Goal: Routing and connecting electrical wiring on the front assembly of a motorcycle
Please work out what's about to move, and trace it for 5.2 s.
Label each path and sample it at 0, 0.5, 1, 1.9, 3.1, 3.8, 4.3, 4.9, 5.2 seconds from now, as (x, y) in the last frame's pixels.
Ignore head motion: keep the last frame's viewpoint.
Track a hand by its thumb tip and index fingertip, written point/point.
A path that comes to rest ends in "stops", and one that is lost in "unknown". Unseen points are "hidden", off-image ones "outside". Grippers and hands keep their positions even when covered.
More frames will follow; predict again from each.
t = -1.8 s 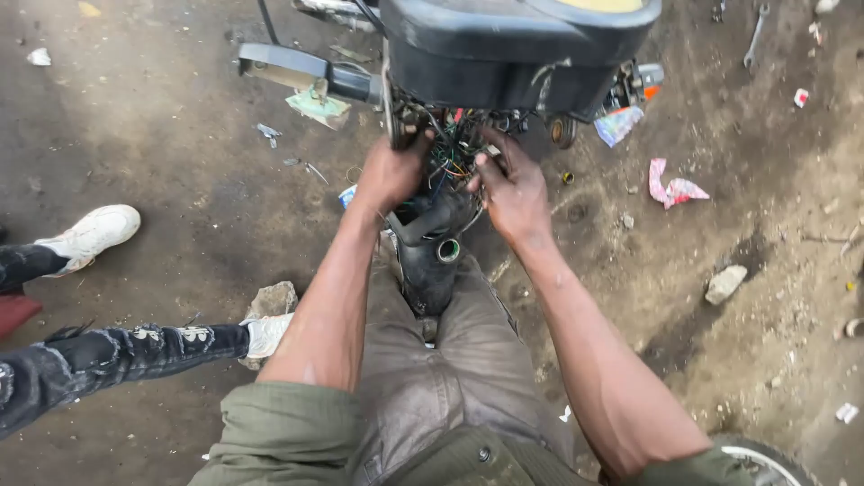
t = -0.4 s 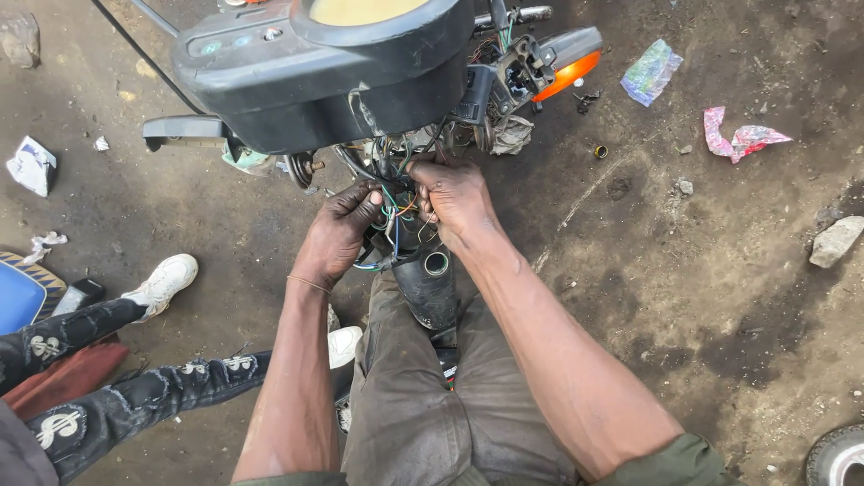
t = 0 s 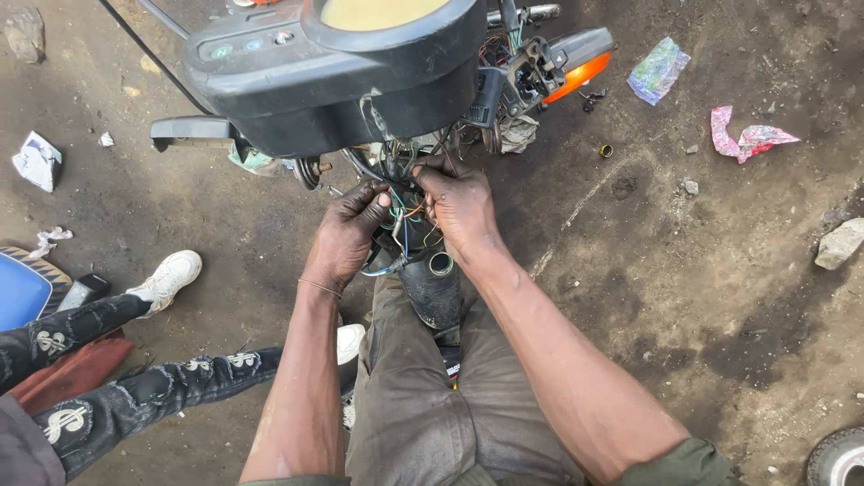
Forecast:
multicoloured wire bundle with red connector: (404, 213) (402, 212) (401, 214) (387, 220) (393, 216) (392, 214) (379, 211) (390, 211) (389, 215)
left hand: (395, 196)/(404, 190) (393, 198)/(401, 195) (393, 203)/(403, 196) (347, 217)/(355, 188) (367, 225)/(361, 203) (376, 231)/(369, 195) (373, 231)/(356, 190) (371, 208)/(359, 191) (381, 208)/(381, 200)
right hand: (414, 172)/(415, 170) (413, 170)/(423, 171) (403, 169)/(417, 175) (398, 178)/(412, 179) (397, 178)/(409, 175) (393, 175)/(410, 175) (367, 237)/(369, 226) (398, 213)/(399, 227) (402, 224)/(408, 227)

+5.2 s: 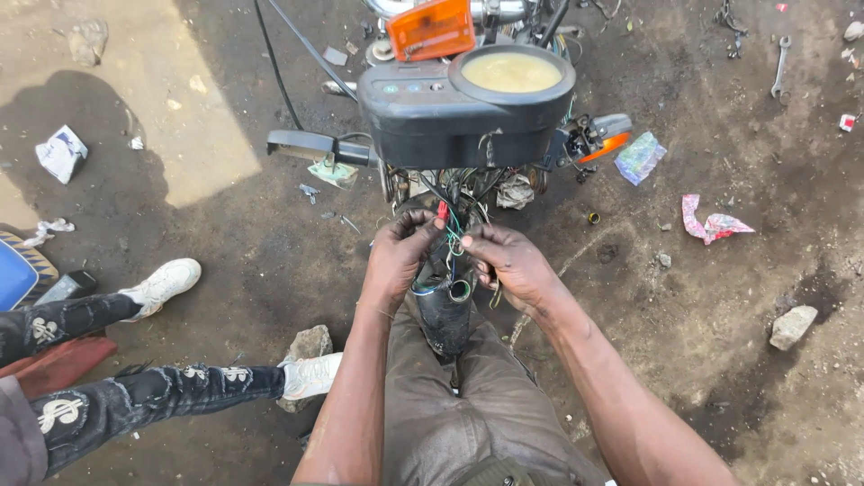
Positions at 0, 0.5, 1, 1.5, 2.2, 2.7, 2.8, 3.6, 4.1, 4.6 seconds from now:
multicoloured wire bundle with red connector: (450, 231) (448, 240) (436, 243) (428, 239) (445, 241) (440, 234) (437, 233) (441, 224) stops
thin blue-purple wire: hidden hidden hidden hidden (557, 319) (516, 390) (521, 395) (500, 374) (491, 363) (597, 412)
left hand: (448, 223)/(444, 218) (457, 221)/(457, 217) (460, 235)/(447, 200) (440, 220)/(437, 204) (439, 236)/(442, 208) (410, 253)/(419, 248) (405, 257)/(412, 258) (472, 325)/(467, 321) (460, 350)/(457, 353) (441, 336)/(445, 342)
right hand: (462, 238)/(464, 242) (489, 276)/(489, 271) (516, 221)/(515, 217) (524, 176)/(514, 177) (537, 275)/(529, 267) (515, 350)/(508, 350) (525, 358)/(518, 353) (534, 338)/(507, 316) (485, 342)/(484, 346) (460, 347)/(471, 353)

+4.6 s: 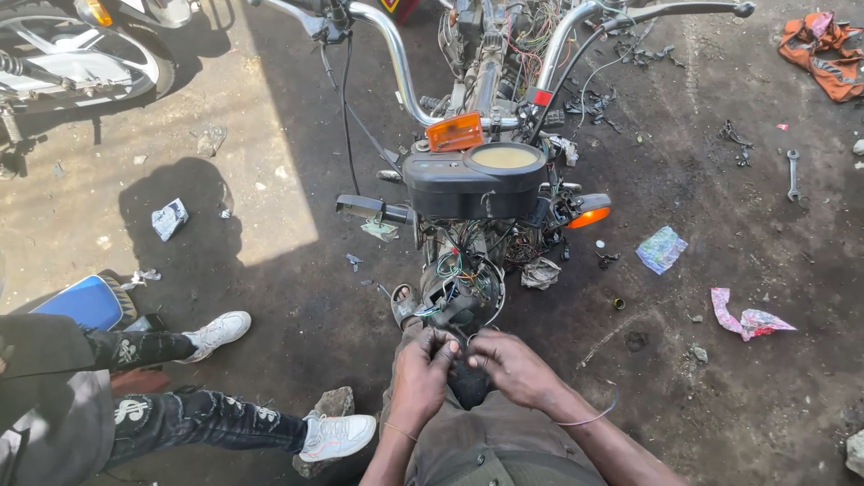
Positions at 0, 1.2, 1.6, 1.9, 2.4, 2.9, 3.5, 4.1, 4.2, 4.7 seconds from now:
multicoloured wire bundle with red connector: (458, 267) (458, 267) (458, 267) (458, 267) (464, 266) (457, 275) (460, 279) (469, 282) stops
thin blue-purple wire: (583, 421) (567, 373) (557, 368) (548, 351) (525, 319) (490, 312) (504, 314) stops
left hand: (452, 346)/(455, 350) (455, 333)/(459, 356) (463, 331)/(461, 351) (473, 329)/(468, 334) (447, 251)/(444, 249) (455, 259)/(461, 256) (456, 255)/(454, 248) (465, 259)/(458, 256) (468, 262)/(458, 255) (474, 271)/(462, 257)
right hand: (468, 359)/(477, 366) (493, 350)/(498, 359) (489, 341)/(493, 349) (482, 330)/(470, 328) (480, 288)/(477, 290) (459, 272)/(459, 278) (474, 275)/(475, 280) (478, 284)/(479, 285) stops

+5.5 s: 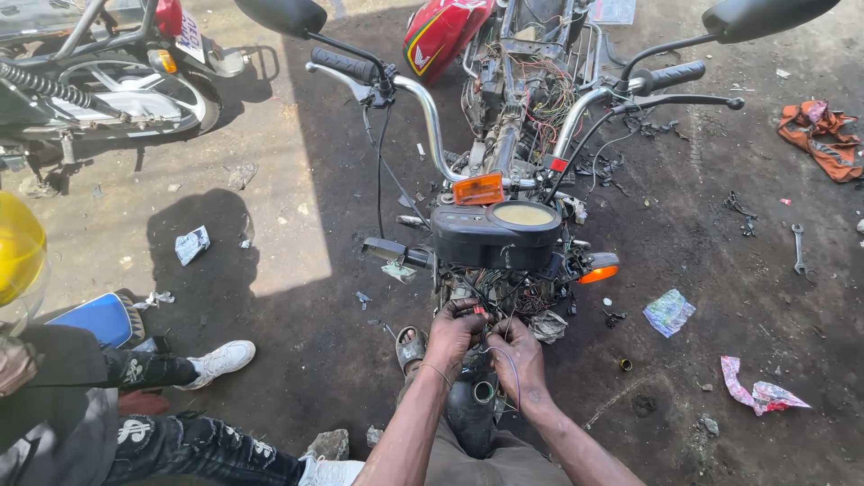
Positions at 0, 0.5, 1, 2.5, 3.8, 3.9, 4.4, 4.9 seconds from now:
thin blue-purple wire: (513, 366) (517, 364) (520, 367) (528, 363) (530, 369) (526, 373) (508, 372) (560, 366)
right hand: (492, 338)/(491, 341) (495, 329)/(496, 333) (491, 333)/(490, 335) (494, 332)/(495, 334) (494, 338)/(495, 338) (493, 339)/(493, 341) (494, 336)/(493, 339) (522, 323)/(515, 330)

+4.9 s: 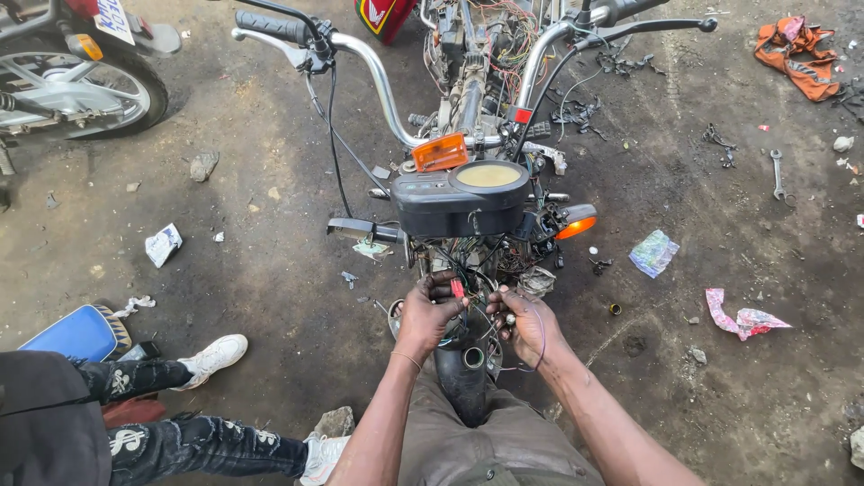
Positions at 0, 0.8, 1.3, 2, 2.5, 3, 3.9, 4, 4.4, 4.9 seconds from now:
multicoloured wire bundle with red connector: (463, 304) (453, 306) (460, 298) (452, 288) stops
left hand: (467, 303)/(453, 276) (444, 301)/(434, 280) (448, 292)/(441, 283) (485, 309)/(479, 303) (483, 316)/(490, 305) (475, 319)/(482, 312) (474, 322)/(478, 314) (473, 322)/(477, 315) (472, 322)/(476, 316) (474, 325)/(483, 313)
right hand: (500, 288)/(494, 297) (521, 307)/(518, 307) (488, 315)/(485, 301) (488, 311)/(486, 304) (504, 306)/(496, 311) (490, 319)/(485, 316) (490, 319)/(484, 311) (488, 319)/(483, 312) (485, 324)/(481, 318) (487, 324)/(489, 328)

